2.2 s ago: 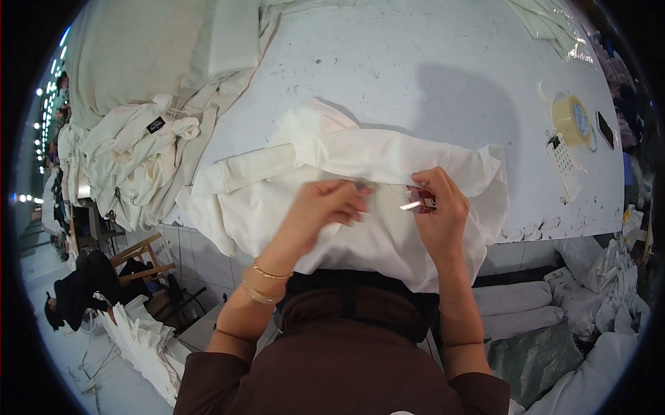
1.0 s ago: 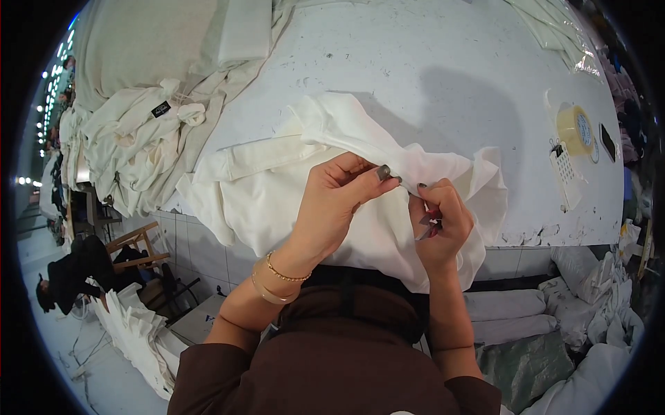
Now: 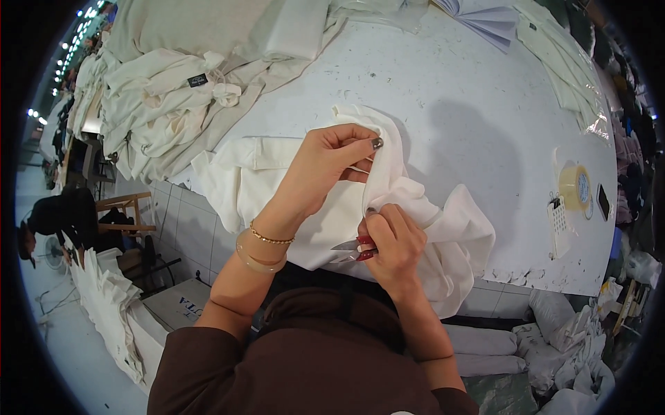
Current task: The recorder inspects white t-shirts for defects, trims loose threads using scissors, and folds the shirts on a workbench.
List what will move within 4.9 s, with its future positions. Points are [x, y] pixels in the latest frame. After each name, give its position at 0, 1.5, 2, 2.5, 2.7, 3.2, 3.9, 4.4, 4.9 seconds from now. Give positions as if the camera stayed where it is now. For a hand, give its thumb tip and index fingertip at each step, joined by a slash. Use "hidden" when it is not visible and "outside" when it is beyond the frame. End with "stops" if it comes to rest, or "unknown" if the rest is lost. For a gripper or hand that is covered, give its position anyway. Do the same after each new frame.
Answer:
white printed t-shirt: [348, 207] [378, 211] [380, 211] [382, 193] [382, 192] [375, 178] [395, 175] [410, 179] [412, 185]
red-handled thread snips: [357, 248] [447, 250] [459, 247] [539, 159] [549, 164] [549, 150] [495, 165] [458, 206] [407, 164]
left hand: [371, 140]/[380, 145] [398, 145]/[411, 164] [402, 151]/[422, 167] [285, 105]/[285, 82] [260, 137]/[256, 124] [204, 150]/[208, 153] [315, 117]/[309, 113] [376, 299]/[388, 285] [343, 195]/[347, 180]
right hand: [365, 231]/[373, 230] [456, 214]/[458, 221] [469, 209]/[469, 221] [538, 165]/[543, 159] [544, 170]/[547, 161] [544, 157]/[547, 145] [490, 170]/[489, 160] [450, 200]/[447, 198] [387, 176]/[391, 175]

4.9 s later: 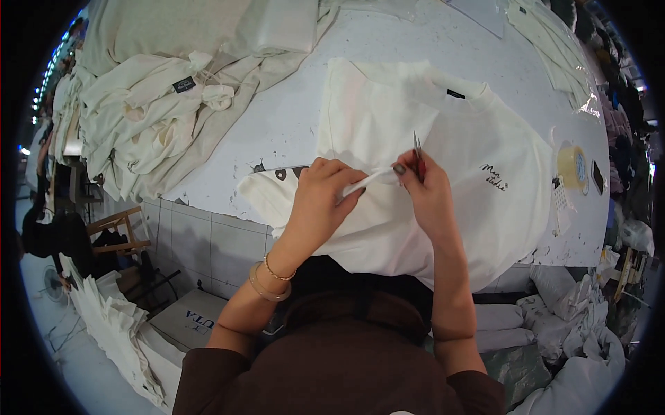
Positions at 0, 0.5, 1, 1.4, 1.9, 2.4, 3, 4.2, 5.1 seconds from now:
white printed t-shirt: [421, 176] [426, 178] [422, 175] [421, 175] [422, 175] [421, 173] [420, 173] [373, 168] [412, 178]
red-handled thread snips: [419, 158] [393, 142] [437, 187] [415, 192] [409, 187] [408, 195] [410, 189] [535, 228] [528, 185]
left hand: [356, 194]/[359, 179] [369, 191]/[371, 182] [364, 194]/[363, 189] [361, 193]/[359, 186] [363, 191]/[361, 185] [363, 187]/[360, 182] [364, 186]/[360, 181] [193, 126]/[178, 115] [331, 139]/[346, 125]
right hand: [399, 172]/[403, 170] [374, 150]/[376, 153] [424, 187]/[444, 173] [400, 201]/[422, 182] [398, 199]/[420, 180] [400, 202]/[417, 188] [400, 196]/[417, 183] [531, 229]/[526, 233] [517, 182]/[517, 181]

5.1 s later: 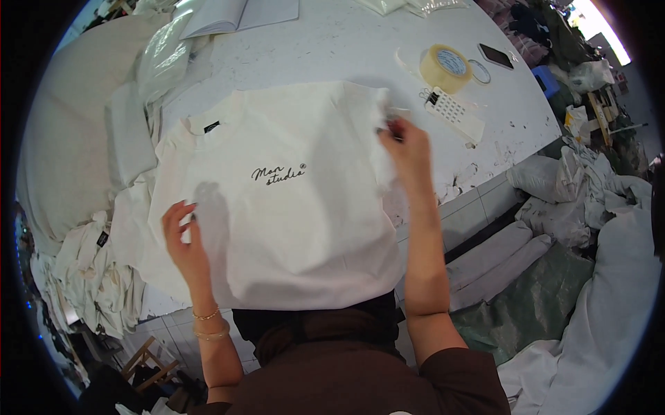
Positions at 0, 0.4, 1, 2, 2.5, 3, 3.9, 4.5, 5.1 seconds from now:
white printed t-shirt: [281, 202] [255, 209] [252, 212] [242, 217] [241, 216] [240, 215] [277, 202] [199, 222] [217, 185]
red-handled thread snips: [396, 127] [406, 141] [395, 174] [331, 196] [322, 205] [321, 208] [446, 145] [528, 86] outside
left hand: [192, 222]/[193, 206] [290, 229]/[287, 218] [308, 220]/[300, 220] [283, 183]/[281, 189] [285, 183]/[283, 187] [285, 184]/[285, 186] [142, 281]/[150, 282] [68, 277]/[68, 260] [64, 194]/[65, 186]
right hand: [380, 133]/[382, 131] [385, 147]/[380, 137] [381, 177]/[376, 173] [324, 206]/[333, 180] [314, 217]/[328, 191] [314, 217]/[325, 197] [431, 146]/[430, 156] [514, 69]/[512, 67] outside

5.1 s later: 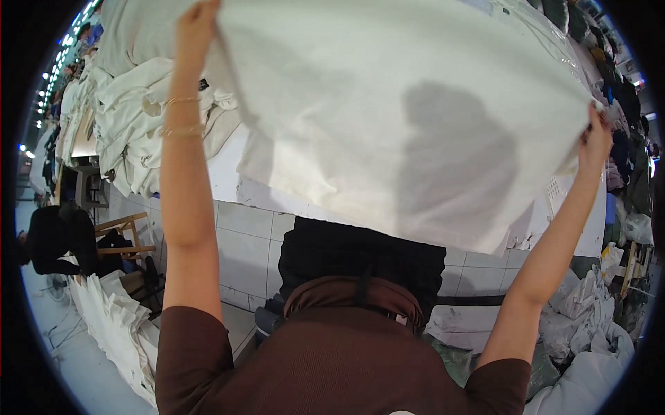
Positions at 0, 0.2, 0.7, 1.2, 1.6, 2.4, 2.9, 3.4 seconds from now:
white printed t-shirt: [390, 119] [393, 133] [392, 145] [386, 145] [387, 127] [409, 124] [407, 122] [409, 116]
red-handled thread snips: [604, 116] [575, 140] [528, 232] [534, 227] [543, 210] [543, 214] [553, 216] [577, 195]
left hand: [210, 7]/[212, 4] [270, 57]/[268, 47] [246, 176]/[242, 180] [251, 169]/[262, 161] [255, 154]/[260, 153] [243, 150]/[245, 147] [234, 140]/[236, 139] [301, 54]/[290, 59]
right hand: [590, 105]/[591, 106] [562, 136]/[559, 131] [519, 235]/[521, 236] [522, 233]/[519, 223] [531, 208]/[531, 209] [525, 212]/[526, 210] [541, 214]/[544, 212] [527, 140]/[534, 144]

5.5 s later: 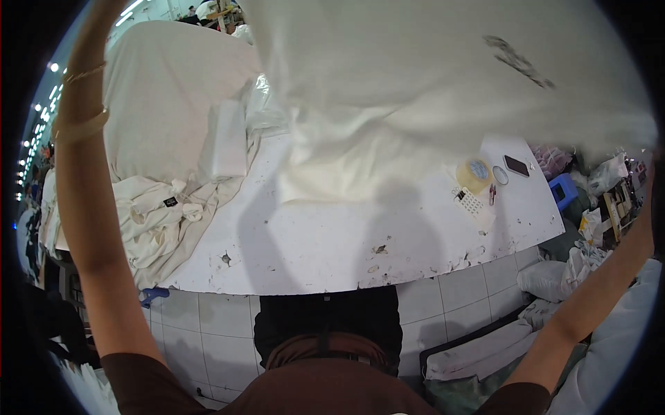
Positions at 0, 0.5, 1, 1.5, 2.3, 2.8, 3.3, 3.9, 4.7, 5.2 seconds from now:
white printed t-shirt: [416, 83] [459, 154] [535, 141] [314, 195] [325, 213] [303, 213] [317, 200] [335, 210] [311, 220] [316, 216]
left hand: outside outside outside [192, 194]/[192, 185] [214, 297]/[218, 297] [202, 241]/[206, 244] [213, 251]/[211, 257] [217, 215]/[219, 217] [217, 254]/[214, 255] [221, 235]/[217, 237]

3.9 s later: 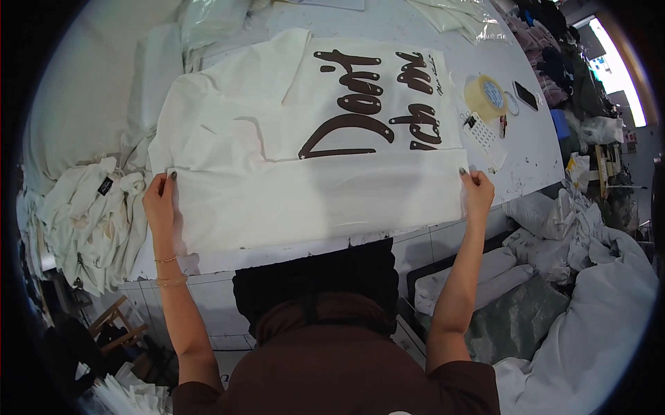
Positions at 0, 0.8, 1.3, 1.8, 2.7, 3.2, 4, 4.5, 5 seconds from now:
white printed t-shirt: [312, 145] [279, 157] [286, 153] [295, 143] [259, 158] [258, 161] [269, 153] [276, 154] [269, 155]
left hand: [163, 178]/[166, 178] [176, 227]/[173, 227] [173, 202]/[170, 205] [167, 208]/[164, 212] [196, 212]/[211, 198] [180, 191]/[185, 185] [167, 190]/[164, 191] [184, 182]/[183, 168] [156, 202]/[151, 190]
right hand: [465, 174]/[466, 178] [475, 164]/[476, 172] [472, 151]/[474, 156] [469, 171]/[474, 170] [226, 156]/[227, 144] [274, 215]/[251, 213] [287, 213]/[267, 204] [285, 187]/[283, 169] [281, 210]/[274, 198]

